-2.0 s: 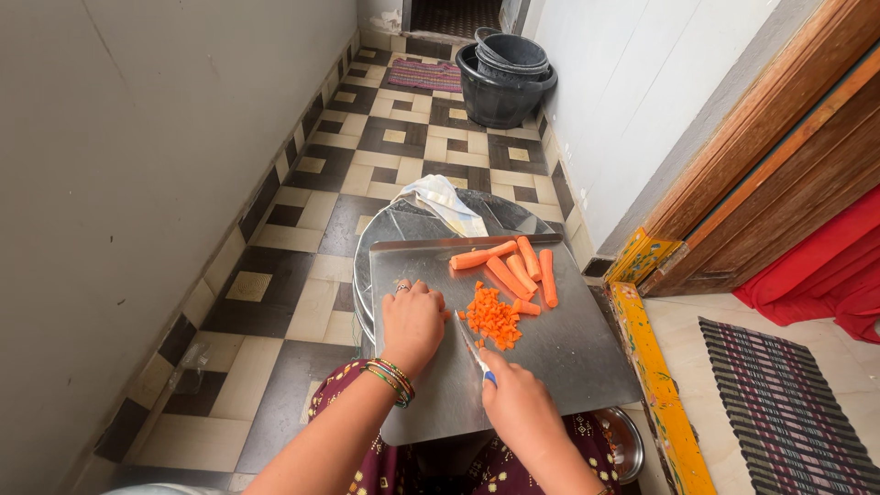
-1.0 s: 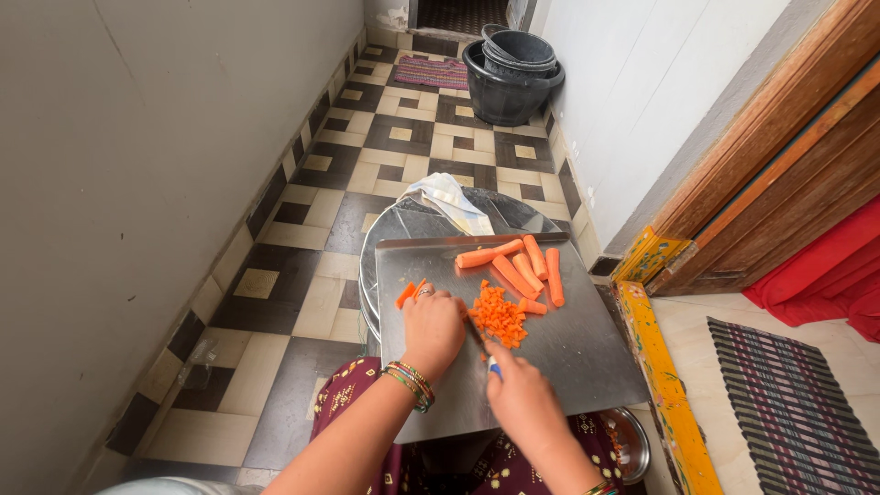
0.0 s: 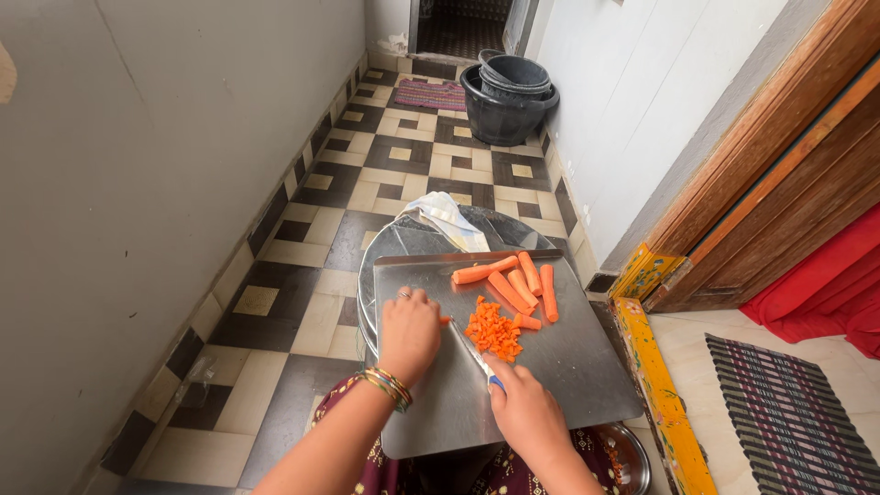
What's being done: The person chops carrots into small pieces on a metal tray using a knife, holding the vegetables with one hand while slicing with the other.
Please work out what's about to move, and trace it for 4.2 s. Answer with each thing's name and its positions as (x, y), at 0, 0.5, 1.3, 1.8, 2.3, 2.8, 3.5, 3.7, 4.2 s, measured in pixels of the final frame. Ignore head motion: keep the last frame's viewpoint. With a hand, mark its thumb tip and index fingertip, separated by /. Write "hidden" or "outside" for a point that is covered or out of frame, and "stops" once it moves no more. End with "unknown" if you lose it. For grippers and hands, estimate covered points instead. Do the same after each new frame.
knife with blue and white handle: (481, 363) (483, 362) (480, 362) (469, 350) (480, 360) (466, 349) (469, 357) (463, 350) (473, 359)
bunch of thin carrot sticks: (441, 320) hidden hidden hidden (459, 328) hidden hidden hidden hidden
left hand: (438, 316)/(431, 317) (447, 328)/(454, 325) (447, 327)/(451, 326) (448, 327)/(453, 323) (443, 326)/(450, 323) (446, 327)/(448, 327) stops
right hand: (493, 387)/(490, 357) (494, 394)/(493, 362) (490, 388)/(490, 359) (474, 363)/(474, 342) (488, 387)/(489, 358) (474, 366)/(474, 342) (478, 375)/(477, 351) (471, 367)/(470, 345) (482, 382)/(483, 356)

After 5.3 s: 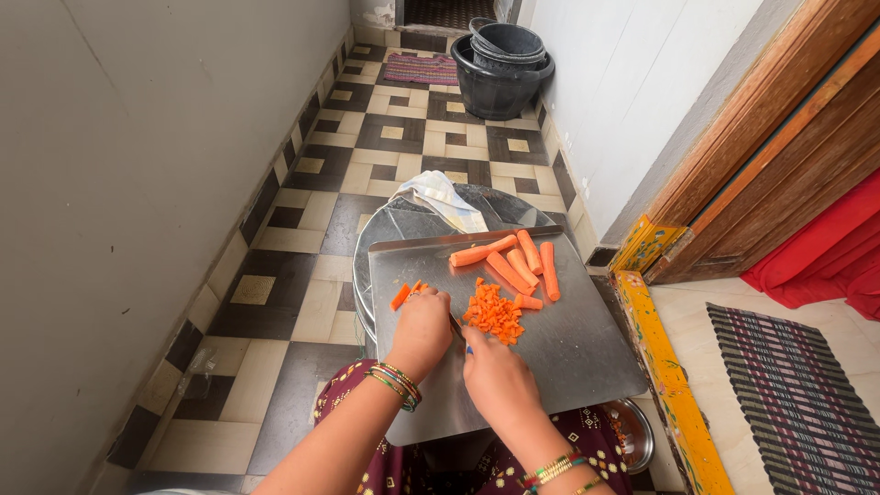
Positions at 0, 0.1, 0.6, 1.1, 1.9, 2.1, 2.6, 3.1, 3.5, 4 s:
right hand: (471, 354)/(468, 330) (472, 355)/(469, 332) (488, 373)/(487, 345) (472, 357)/(469, 337) (466, 349)/(465, 330) (474, 362)/(472, 340) (478, 369)/(476, 343) (476, 369)/(474, 343) (478, 375)/(477, 347) (463, 352)/(461, 329)

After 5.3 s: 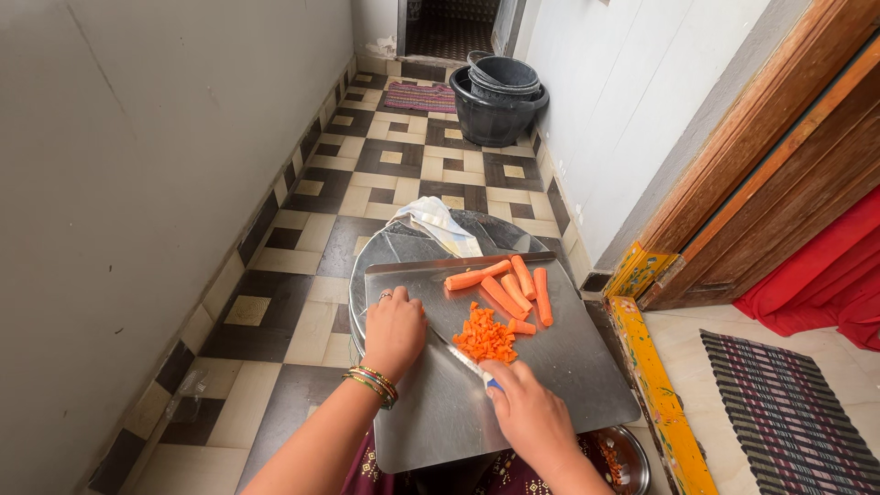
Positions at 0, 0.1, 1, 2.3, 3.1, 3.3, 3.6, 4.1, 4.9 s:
knife with blue and white handle: (474, 367) (474, 370) (476, 375) (455, 357) (458, 361) (456, 360) (471, 368) (458, 356) (454, 355)
left hand: (424, 320)/(417, 316) (423, 315)/(417, 315) (439, 335)/(441, 332) (432, 336)/(436, 332) (434, 335)/(438, 333) (434, 332)/(433, 331) (439, 333)/(438, 330) (433, 334)/(437, 330) (429, 331)/(433, 330)
right hand: (490, 391)/(489, 368) (491, 394)/(489, 372) (482, 395)/(485, 369) (461, 370)/(463, 355) (465, 377)/(468, 362) (467, 379)/(469, 362) (481, 392)/(485, 370) (465, 371)/(469, 360) (460, 367)/(463, 355)

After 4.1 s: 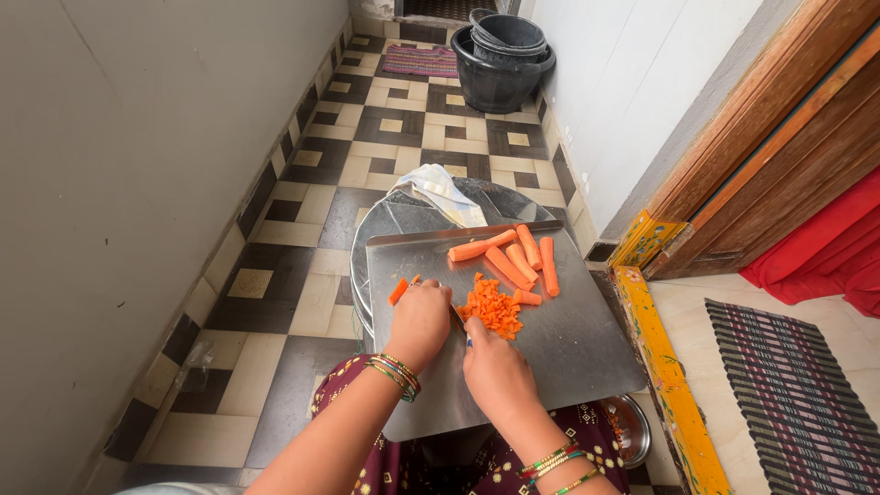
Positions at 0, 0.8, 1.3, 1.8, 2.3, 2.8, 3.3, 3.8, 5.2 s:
knife with blue and white handle: (463, 330) (460, 329) (472, 344) (455, 326) (473, 345) (455, 328) (467, 345) (461, 340) (512, 331)
right hand: (471, 345)/(475, 334) (466, 341)/(469, 329) (482, 364)/(485, 344) (462, 342)/(466, 332) (483, 365)/(486, 348) (462, 341)/(466, 330) (478, 364)/(480, 343) (470, 362)/(475, 346) (528, 360)/(529, 335)

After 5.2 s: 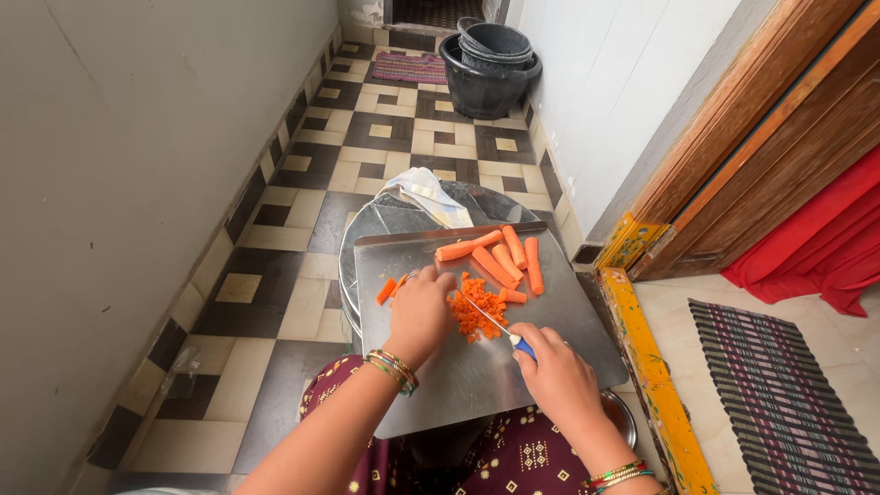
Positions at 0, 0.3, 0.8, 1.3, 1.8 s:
knife with blue and white handle: (502, 329) (514, 331) (504, 367) (475, 348) (470, 348)
short carrot slice: (386, 290) (386, 290) (386, 290) (396, 282) (431, 306)
left hand: (440, 308)/(448, 294) (481, 335)/(509, 321) (443, 290)/(467, 284) (386, 286)/(388, 285) (419, 308)/(424, 307)
right hand: (518, 356)/(519, 332) (526, 352)/(527, 328) (524, 392)/(520, 365) (492, 372)/(494, 349) (480, 375)/(481, 342)

